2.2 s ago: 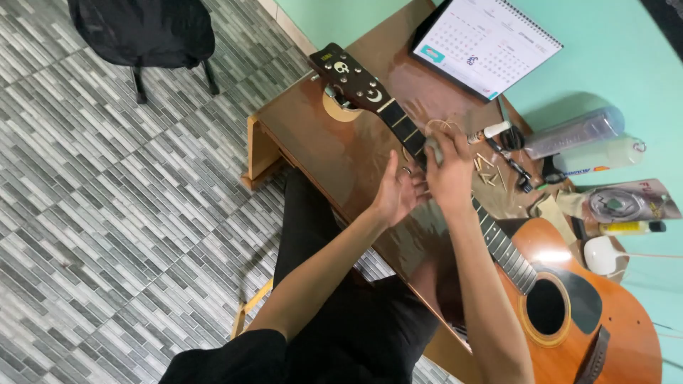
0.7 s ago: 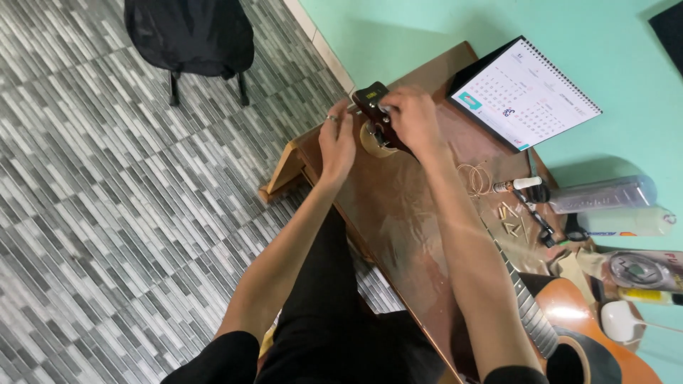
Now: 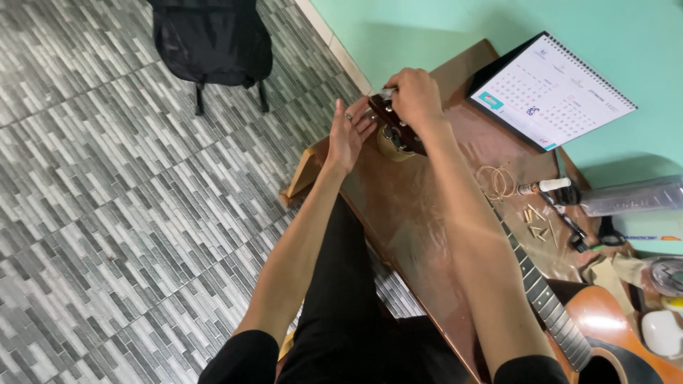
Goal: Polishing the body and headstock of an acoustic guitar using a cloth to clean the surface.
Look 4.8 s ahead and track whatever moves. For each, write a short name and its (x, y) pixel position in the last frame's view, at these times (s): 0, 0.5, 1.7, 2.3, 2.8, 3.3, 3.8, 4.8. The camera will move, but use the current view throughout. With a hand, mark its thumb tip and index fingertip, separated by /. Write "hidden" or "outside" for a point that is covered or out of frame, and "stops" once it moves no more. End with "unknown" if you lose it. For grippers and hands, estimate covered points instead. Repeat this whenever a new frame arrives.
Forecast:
small grey cloth: (387, 94) (381, 101) (418, 129) (402, 120) (411, 126) (430, 133) (450, 128) (442, 104)
right hand: (401, 89)/(386, 90) (390, 100)/(375, 93) (420, 152)/(421, 145) (404, 136)/(399, 123) (417, 136)/(411, 127) (442, 149)/(430, 142) (451, 128)/(449, 114) (449, 110)/(445, 110)

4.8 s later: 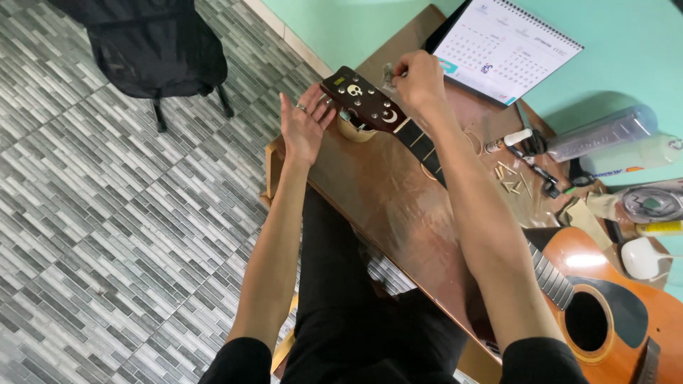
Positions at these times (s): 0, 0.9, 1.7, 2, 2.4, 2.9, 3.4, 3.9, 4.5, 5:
small grey cloth: (391, 76) (385, 115) (380, 105) (386, 103) (381, 101) (391, 100) (354, 102) (371, 91) (362, 59) (339, 71)
right hand: (399, 81)/(395, 82) (391, 129)/(391, 130) (379, 116)/(382, 116) (383, 119)/(386, 118) (382, 120)/(378, 119) (404, 121)/(390, 115) (372, 118)/(361, 109) (376, 94)/(376, 91) (365, 59)/(364, 55) (320, 74)/(320, 88)

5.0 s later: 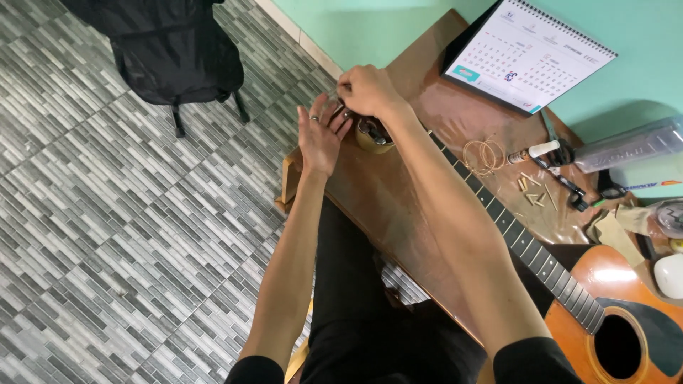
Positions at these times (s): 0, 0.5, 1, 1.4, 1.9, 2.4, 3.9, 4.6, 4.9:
small grey cloth: (360, 84) (335, 98) (375, 133) (331, 99) (373, 124) hidden (409, 125) (413, 136) (420, 130)
left hand: (299, 108)/(327, 92) (298, 108)/(322, 90) (321, 105)/(340, 99) (297, 106)/(329, 100) (298, 106)/(335, 97) (288, 103)/(316, 95) (297, 104)/(332, 96) stops
right hand: (341, 87)/(340, 101) (351, 104)/(356, 109) (389, 138)/(390, 149) (336, 95)/(338, 107) (387, 132)/(385, 135) (331, 99)/(333, 101) (406, 144)/(410, 151) (397, 153)/(417, 143) (412, 147)/(409, 143)

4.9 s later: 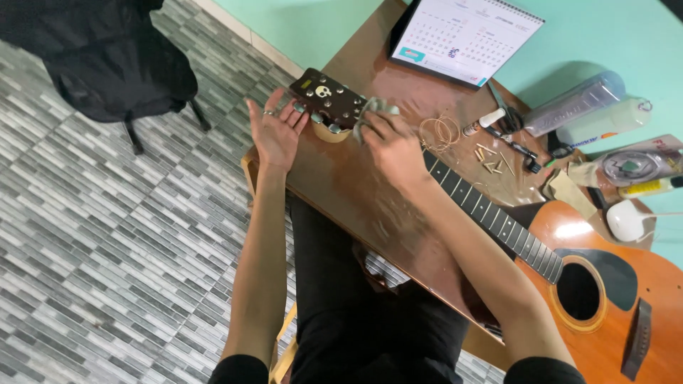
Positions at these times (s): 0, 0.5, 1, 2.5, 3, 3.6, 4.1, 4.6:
small grey cloth: (372, 114) (321, 94) hidden (464, 185) (460, 178) (471, 183) (429, 138) (387, 107)
left hand: (246, 105)/(282, 91) (247, 104)/(288, 89) (249, 96)/(279, 82) (272, 134)/(281, 113) (359, 119)/(365, 130) (362, 120)/(364, 127) (359, 122)/(368, 130) (337, 115)/(384, 116)
right hand: (366, 132)/(364, 128) (315, 108)/(316, 113) (278, 92)/(301, 98) (485, 189)/(473, 183) (446, 199)/(457, 184) (474, 199)/(466, 193) (432, 154)/(421, 146) (386, 130)/(380, 118)

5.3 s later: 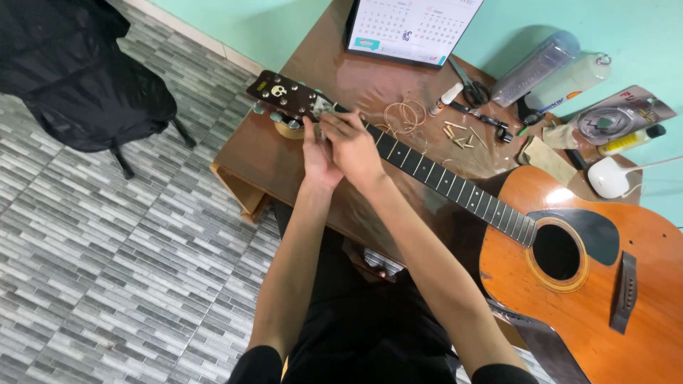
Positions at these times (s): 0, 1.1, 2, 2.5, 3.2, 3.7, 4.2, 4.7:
small grey cloth: (323, 107) (313, 112) (319, 104) (317, 117) (339, 114) (401, 133) (527, 216) (531, 213)
left hand: (302, 114)/(344, 110) (295, 109)/(329, 117) (299, 114)/(327, 122) (302, 111)/(328, 126) (297, 108)/(336, 113) (301, 120)/(340, 116) (318, 109)/(346, 107) (333, 126)/(360, 123)
right hand: (338, 111)/(328, 108) (325, 120)/(319, 114) (332, 122)/(315, 106) (330, 110)/(310, 107) (349, 132)/(339, 124) (387, 159)/(385, 151) (512, 232)/(511, 216) (527, 236)/(520, 223)

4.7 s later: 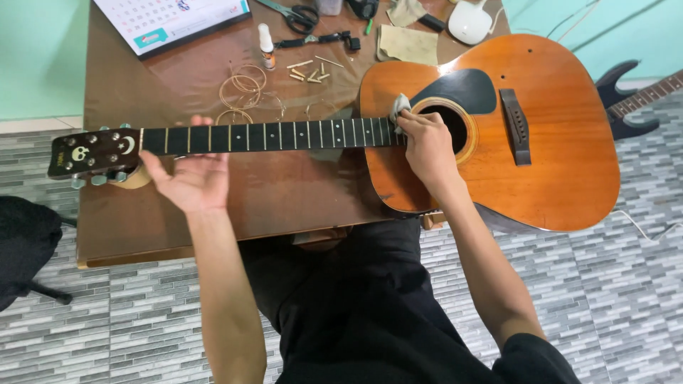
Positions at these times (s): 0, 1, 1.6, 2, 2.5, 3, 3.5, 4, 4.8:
small grey cloth: (400, 110) (436, 147) (413, 137) (428, 92) (403, 103) (463, 101) (453, 101) (503, 111) (526, 122)
left hand: (151, 155)/(182, 132) (310, 147)/(313, 137) (314, 149)/(315, 139) (315, 145)/(318, 134) (318, 148)/(318, 139) (314, 149)/(314, 138) (313, 145)/(316, 132) (314, 147)/(316, 136) (322, 139)/(329, 128)
right hand: (410, 133)/(397, 125) (453, 157)/(441, 152) (417, 149)/(409, 142) (428, 103)/(422, 99) (415, 107)/(405, 106) (469, 115)/(457, 114) (463, 113)/(452, 114) (515, 122)/(504, 118) (528, 139)/(519, 134)

